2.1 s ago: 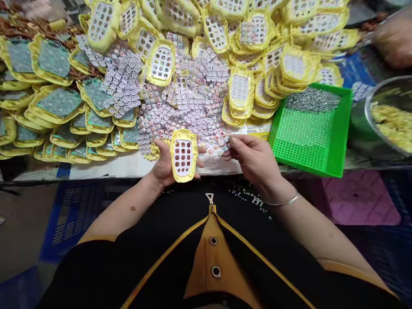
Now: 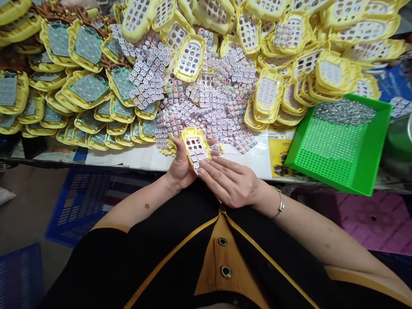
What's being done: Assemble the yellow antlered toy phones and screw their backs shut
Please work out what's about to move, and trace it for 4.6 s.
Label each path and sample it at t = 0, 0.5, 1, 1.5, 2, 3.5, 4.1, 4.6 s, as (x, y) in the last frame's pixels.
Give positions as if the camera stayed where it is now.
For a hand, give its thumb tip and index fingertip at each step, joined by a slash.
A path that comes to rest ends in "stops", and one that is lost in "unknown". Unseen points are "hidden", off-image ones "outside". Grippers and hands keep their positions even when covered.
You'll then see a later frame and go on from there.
yellow toy phone front shell: (196, 150) (199, 154) (198, 154) (160, 160) (170, 156) (192, 143) (195, 141) (204, 134)
white rubber keypad sheet: (199, 158) (199, 156) (197, 152) (159, 158) (169, 154) (191, 141) (195, 140) (204, 132)
small yellow button strip: hidden hidden hidden hidden hidden (200, 158) (204, 156) (213, 150)
left hand: (168, 130)/(205, 131) (173, 132)/(210, 134) (169, 130)/(211, 130) (124, 144)/(163, 135) (140, 145)/(177, 130) (164, 122)/(194, 116) (169, 117)/(198, 113) (175, 109)/(208, 105)
right hand: (207, 183)/(198, 174) (207, 175)/(196, 171) (195, 193)/(190, 162) (201, 162)/(199, 161) (196, 137)/(201, 143) (203, 175)/(202, 157) (214, 168)/(215, 156) (233, 160)/(245, 138)

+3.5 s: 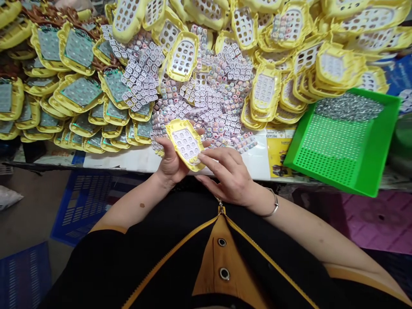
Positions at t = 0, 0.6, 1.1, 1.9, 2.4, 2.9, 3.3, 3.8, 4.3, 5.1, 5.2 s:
yellow toy phone front shell: (186, 144) (190, 143) (198, 135) (200, 134) (202, 131) (270, 82) (271, 84) stops
white rubber keypad sheet: (185, 142) (189, 141) (198, 133) (200, 132) (202, 130) (271, 81) (271, 83) stops
small yellow button strip: (194, 160) (198, 158) (207, 151) hidden hidden hidden hidden hidden hidden hidden hidden
yellow toy phone front shell: (183, 56) (183, 56) (183, 56) (183, 56) (183, 56) (183, 56) (183, 56) (183, 62) (192, 143) (200, 156) (198, 155)
white rubber keypad sheet: hidden hidden hidden hidden hidden hidden hidden hidden (247, 136) (200, 151) (199, 151)
left hand: (155, 125)/(188, 117) (159, 120)/(192, 113) (165, 110)/(202, 105) (169, 113)/(207, 102) (173, 116)/(213, 103) (193, 112)/(214, 119) (172, 130)/(189, 127) (182, 141)/(161, 109) (206, 158)/(189, 119) (197, 162)/(208, 140) (193, 160)/(206, 139)
right hand: (197, 177)/(195, 159) (208, 170)/(208, 159) (226, 162)/(236, 140) (217, 161)/(206, 154) (214, 157)/(206, 152) (273, 100)/(262, 101) (230, 80)/(224, 86) (190, 79)/(191, 89) (242, 141)/(248, 129) (209, 165)/(195, 156) (209, 167)/(193, 159)

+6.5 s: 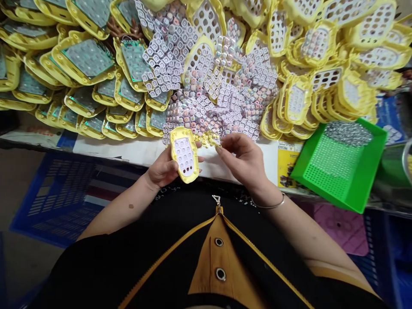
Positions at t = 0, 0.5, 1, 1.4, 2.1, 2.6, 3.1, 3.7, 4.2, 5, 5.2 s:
yellow toy phone front shell: (184, 154) (201, 150) (207, 154) (207, 154) (206, 151) (206, 149) (217, 147) (309, 88) hidden hidden hidden
white rubber keypad sheet: (183, 152) (200, 146) (204, 150) (205, 151) (204, 148) (204, 147) (215, 144) (308, 87) hidden hidden hidden
small yellow button strip: (218, 144) (209, 161) (211, 157) (219, 159) (210, 168) (211, 166) (221, 163) hidden hidden hidden hidden
yellow toy phone front shell: (200, 58) (200, 58) (200, 58) (200, 58) (200, 58) (200, 58) (200, 58) (200, 58) (200, 58) (193, 62) (214, 41)
left hand: (180, 164)/(192, 140) (199, 159)/(209, 130) (206, 165)/(216, 139) (205, 162)/(212, 137) (203, 157)/(214, 133) (209, 158)/(212, 124) (220, 153)/(223, 123) (226, 140)/(234, 127) (191, 143)/(205, 130) (203, 155)/(213, 140) (200, 155)/(209, 140)
right hand: (218, 148)/(217, 145) (213, 163)/(207, 162) (214, 162)/(208, 157) (220, 164)/(216, 160) (216, 178)/(209, 175) (212, 185)/(211, 168) (218, 175)/(215, 168) (301, 108)/(294, 106) (196, 68)/(194, 41) (212, 54)/(201, 44) (230, 44)/(227, 33)

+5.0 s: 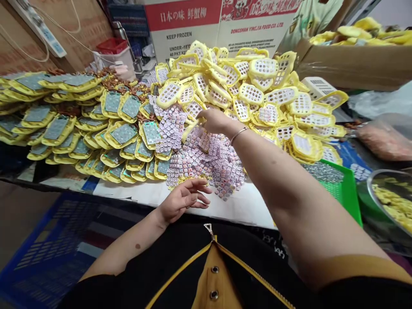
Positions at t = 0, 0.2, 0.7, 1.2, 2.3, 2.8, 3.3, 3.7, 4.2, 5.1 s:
yellow toy phone front shell: (191, 129) (202, 121) (189, 178) (200, 193) (211, 207) (207, 207) (173, 196) (186, 196) (196, 198) (209, 199)
white rubber keypad sheet: hidden hidden hidden (227, 189) (209, 203) (205, 203) (173, 195) (185, 194) (195, 196) (207, 197)
small yellow button strip: hidden hidden hidden hidden hidden hidden hidden (213, 182) (235, 190) (211, 212)
left hand: (197, 195)/(206, 183) (195, 195)/(203, 183) (190, 180)/(194, 162) (194, 188)/(202, 171) (208, 214)/(211, 181) (202, 213)/(210, 185) (156, 201)/(174, 170) (175, 201)/(190, 172) (186, 204)/(197, 173) (202, 204)/(210, 176)
right hand: (203, 124)/(195, 119) (213, 121)/(210, 116) (202, 194)/(196, 192) (229, 191)/(230, 186) (217, 221)/(207, 216) (207, 244)/(197, 206) (199, 188)/(199, 187) (211, 183)/(211, 186) (232, 196)/(233, 198) (219, 222)/(212, 215)

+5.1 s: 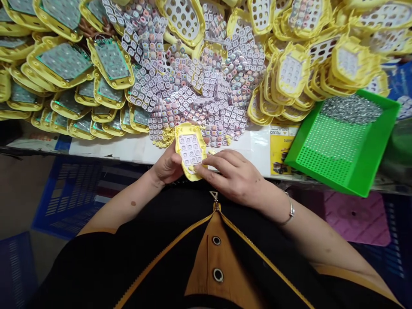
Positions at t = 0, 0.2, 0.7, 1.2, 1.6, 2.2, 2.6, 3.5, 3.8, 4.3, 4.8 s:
yellow toy phone front shell: (191, 151) (189, 150) (190, 150) (193, 146) (195, 144) (198, 145) (200, 141) (220, 123) (359, 12) (297, 56) hidden
white rubber keypad sheet: (191, 149) (188, 148) (190, 148) (192, 143) (194, 142) (198, 143) (199, 139) (222, 114) (257, 86) (298, 54) hidden
small yellow button strip: (196, 166) (193, 166) (194, 165) (197, 162) (198, 161) (201, 163) (202, 159) hidden hidden hidden hidden
left hand: (178, 156)/(198, 124) (173, 151)/(199, 125) (173, 159)/(196, 123) (177, 153)/(195, 116) (180, 150)/(195, 114) (184, 155)/(199, 117) (188, 153)/(199, 113) (208, 129)/(223, 101) (204, 126)/(217, 114) (189, 133)/(205, 121) (161, 134)/(180, 120)
right hand: (204, 176)/(196, 169) (197, 195)/(194, 166) (198, 190)/(194, 167) (198, 191)/(195, 159) (199, 187)/(195, 158) (202, 182)/(202, 159) (203, 181)/(206, 151) (223, 152)/(210, 134) (309, 67)/(312, 36) (279, 77)/(281, 55) outside

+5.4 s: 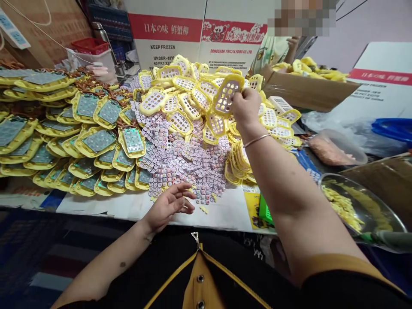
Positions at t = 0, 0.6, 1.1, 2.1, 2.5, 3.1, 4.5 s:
yellow toy phone front shell: (228, 94) (189, 194) (138, 190) (173, 207) (175, 205) (175, 204) (191, 206)
small yellow button strip: hidden hidden hidden (182, 221) (182, 219) (182, 220) (196, 222)
left hand: (185, 199)/(191, 188) (199, 226)/(175, 177) (129, 186)/(145, 174) (160, 201)/(182, 190) (161, 196)/(180, 187) (164, 198)/(185, 188) (191, 210)/(197, 187)
right hand: (234, 97)/(228, 99) (195, 191)/(195, 188) (195, 198)/(194, 199) (191, 223)/(181, 224) (197, 232)/(181, 226) (222, 210)/(211, 199) (208, 192)/(206, 192)

